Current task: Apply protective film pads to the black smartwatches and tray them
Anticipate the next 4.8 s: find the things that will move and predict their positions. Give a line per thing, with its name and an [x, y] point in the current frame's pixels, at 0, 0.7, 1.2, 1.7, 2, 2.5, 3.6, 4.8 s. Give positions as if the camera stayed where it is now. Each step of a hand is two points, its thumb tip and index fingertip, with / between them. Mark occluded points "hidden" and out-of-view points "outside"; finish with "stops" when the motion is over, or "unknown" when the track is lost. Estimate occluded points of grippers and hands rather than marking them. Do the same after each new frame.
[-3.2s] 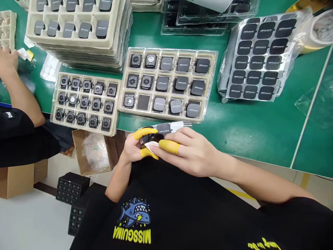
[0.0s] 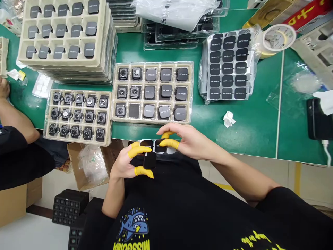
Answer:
black smartwatch: [149, 160] [149, 156] [147, 148] [147, 149] [147, 149] [146, 149] [146, 149] [148, 152]
clear film backing strip: [160, 147] [157, 142] [153, 133] [147, 133] [146, 134] [146, 134] [144, 134] [150, 139]
black protective film pad: [161, 146] [160, 143] [152, 143] [147, 149] [147, 149] [146, 149] [145, 149] [148, 151]
black protective film pad: [147, 144] [145, 140] [142, 133] [142, 133] [142, 134] [142, 133] [141, 134] [143, 137]
left hand: [153, 182]/[151, 150] [150, 178]/[147, 145] [152, 166]/[146, 138] [152, 167]/[146, 138] [152, 167]/[145, 138] [152, 168]/[144, 138] [151, 168]/[143, 138] [152, 170]/[145, 142]
right hand: [160, 142]/[157, 138] [165, 140]/[162, 144] [159, 146]/[162, 148] [149, 146]/[152, 149] [149, 146]/[151, 149] [148, 146]/[151, 150] [149, 145]/[151, 150] [148, 152]/[151, 148]

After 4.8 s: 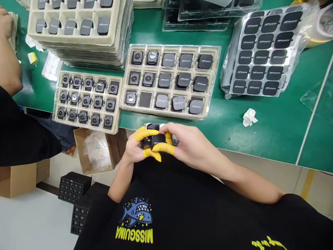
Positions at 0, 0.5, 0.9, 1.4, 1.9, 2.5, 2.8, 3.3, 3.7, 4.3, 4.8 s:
black smartwatch: [158, 142] [153, 142] [148, 99] [145, 99] stops
black smartwatch: [149, 79] [149, 79] [149, 79] [148, 80] [153, 89] [155, 130] [156, 138] [157, 141] [154, 139] [154, 135] [162, 133]
small white cleaning cloth: [250, 117] [250, 117] [250, 117] [250, 117] [250, 117] [250, 117] [250, 117] [250, 117] [250, 117] [250, 117] [253, 107]
clear film backing strip: [160, 129] [155, 129] [138, 124] [137, 130] [139, 127] [147, 128] [158, 125] [158, 125] [160, 126] [162, 126] [169, 123]
black protective film pad: [158, 142] [153, 142] [148, 99] [145, 99] stops
black protective film pad: [153, 127] [148, 127] [127, 127] [125, 131] [127, 129] [142, 127] [149, 126] [150, 127] [147, 123] [150, 121] [156, 119]
left hand: [160, 161]/[155, 132] [157, 158]/[152, 132] [131, 141]/[130, 129] [126, 139]/[128, 136] [128, 138]/[135, 136] [150, 139]/[155, 134] [158, 151]/[153, 128] [162, 155]/[156, 132] [155, 150]/[148, 128] [154, 145]/[143, 125] [160, 145]/[151, 127]
right hand: [157, 142]/[161, 139] [145, 140]/[156, 140] [145, 99]/[151, 99] [146, 80]/[150, 77] [147, 94]/[147, 84] [157, 131]/[152, 126] [158, 136]/[157, 133] [158, 138]/[161, 140] [292, 83]/[301, 85] outside [251, 111]/[245, 109]

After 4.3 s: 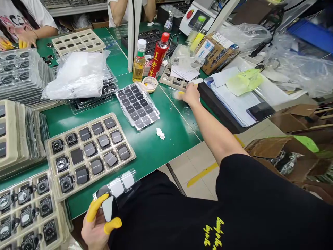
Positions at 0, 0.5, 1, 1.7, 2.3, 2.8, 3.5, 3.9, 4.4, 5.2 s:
black smartwatch: [110, 209] [112, 205] [112, 215] [107, 219] [107, 220] [111, 223] [106, 226] [101, 231] [99, 240] [101, 227]
small white cleaning cloth: [160, 133] [160, 132] [115, 219] [107, 210] [117, 211] [106, 230] [102, 236] [116, 213] [112, 233] [107, 237]
clear film backing strip: [117, 187] [118, 183] [119, 191] [115, 193] [117, 195] [119, 194] [117, 197] [114, 200] [113, 205] [114, 200]
black protective film pad: [103, 192] [104, 189] [108, 195] [105, 199] [105, 200] [110, 200] [106, 204] [98, 208] [99, 212] [100, 206]
left hand: [116, 219]/[100, 200] [118, 218]/[106, 199] [126, 232]/[114, 199] [124, 235]/[110, 201] [121, 237]/[108, 201] [126, 240]/[115, 203] [124, 241]/[111, 206] [117, 247]/[101, 210] outside/[101, 216] [117, 247]/[102, 210]
right hand: [181, 89]/[186, 88] [161, 135]/[159, 134] [123, 221]/[114, 225] [117, 211]/[110, 217] [125, 214]/[117, 224] [117, 227]/[106, 242] [113, 235]/[104, 242] [128, 207]/[111, 220] [122, 232]/[114, 239] [119, 232]/[110, 242]

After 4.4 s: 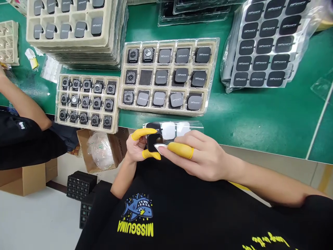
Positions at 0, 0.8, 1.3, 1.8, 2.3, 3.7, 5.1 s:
black smartwatch: [155, 142] [155, 137] [148, 139] [152, 141] [153, 142] [152, 143] [147, 140]
small white cleaning cloth: [160, 147] [155, 146] [182, 126] [177, 137] [156, 141] [160, 149] [162, 154]
clear film backing strip: [170, 130] [169, 128] [163, 128] [167, 129] [168, 128] [167, 133] [163, 132]
black protective film pad: [153, 127] [153, 124] [146, 124] [151, 126] [152, 127] [152, 128] [147, 126]
left hand: [161, 162]/[154, 131] [157, 157]/[152, 129] [150, 159]/[146, 129] [154, 161]/[150, 129] [159, 162]/[152, 132] [156, 164]/[152, 132] [149, 160]/[145, 130]
right hand: [170, 151]/[160, 151] [168, 150]/[157, 150] [189, 130]/[173, 126] [182, 141]/[171, 135] [165, 147]/[152, 145] [171, 152]/[161, 151] [174, 158]/[162, 156]

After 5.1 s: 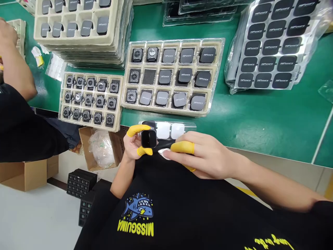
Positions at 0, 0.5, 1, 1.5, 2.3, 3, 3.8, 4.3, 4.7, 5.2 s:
black smartwatch: [149, 138] [151, 140] [150, 139] [158, 140] [154, 138] [160, 140] [158, 141] [162, 149] [159, 147] [163, 148]
small white cleaning cloth: [164, 153] [155, 147] [179, 124] [246, 122] [245, 109] [170, 142] [254, 115] [254, 119] stops
clear film backing strip: [165, 131] [167, 132] [165, 131] [174, 133] [170, 133] [176, 131] [174, 135] [179, 142] [177, 138] [180, 140]
black protective film pad: [149, 125] [151, 127] [150, 126] [159, 128] [156, 127] [161, 127] [160, 129] [166, 136] [169, 131] [173, 131]
left hand: [150, 158]/[147, 129] [153, 160]/[148, 130] [152, 157]/[148, 130] [157, 159]/[157, 130] [154, 155]/[152, 129] [164, 160]/[160, 130] [160, 159]/[158, 132] [162, 168]/[166, 139] [160, 164]/[162, 137] [164, 167]/[168, 139]
right hand: [176, 156]/[164, 155] [164, 153]/[155, 154] [191, 128]/[175, 124] [234, 121]/[240, 128] [242, 116]/[241, 108] [182, 149]/[168, 146] [249, 123]/[254, 120] [174, 145]/[171, 135] [174, 138]/[177, 141] [172, 129]/[175, 130]

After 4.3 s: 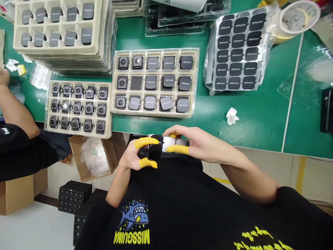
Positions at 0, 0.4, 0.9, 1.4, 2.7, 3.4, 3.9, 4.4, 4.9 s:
black smartwatch: [154, 152] [151, 151] [154, 152] [160, 153] [155, 149] [151, 144] stops
clear film backing strip: [169, 144] [167, 140] [170, 142] [167, 137] [161, 132] [150, 127] stops
black protective film pad: [157, 140] [159, 134] [162, 134] [165, 130] [172, 142] [151, 143] stops
left hand: [155, 172]/[156, 142] [153, 168]/[152, 141] [157, 170]/[159, 142] [164, 171]/[165, 144] [150, 169]/[155, 142] [153, 165]/[153, 135] [151, 164]/[152, 134] stops
right hand: [165, 148]/[161, 138] [164, 140]/[167, 143] [161, 132]/[165, 132] [166, 122]/[166, 127] [180, 141]/[177, 148] [152, 141]/[157, 143] [151, 142]/[155, 143] stops

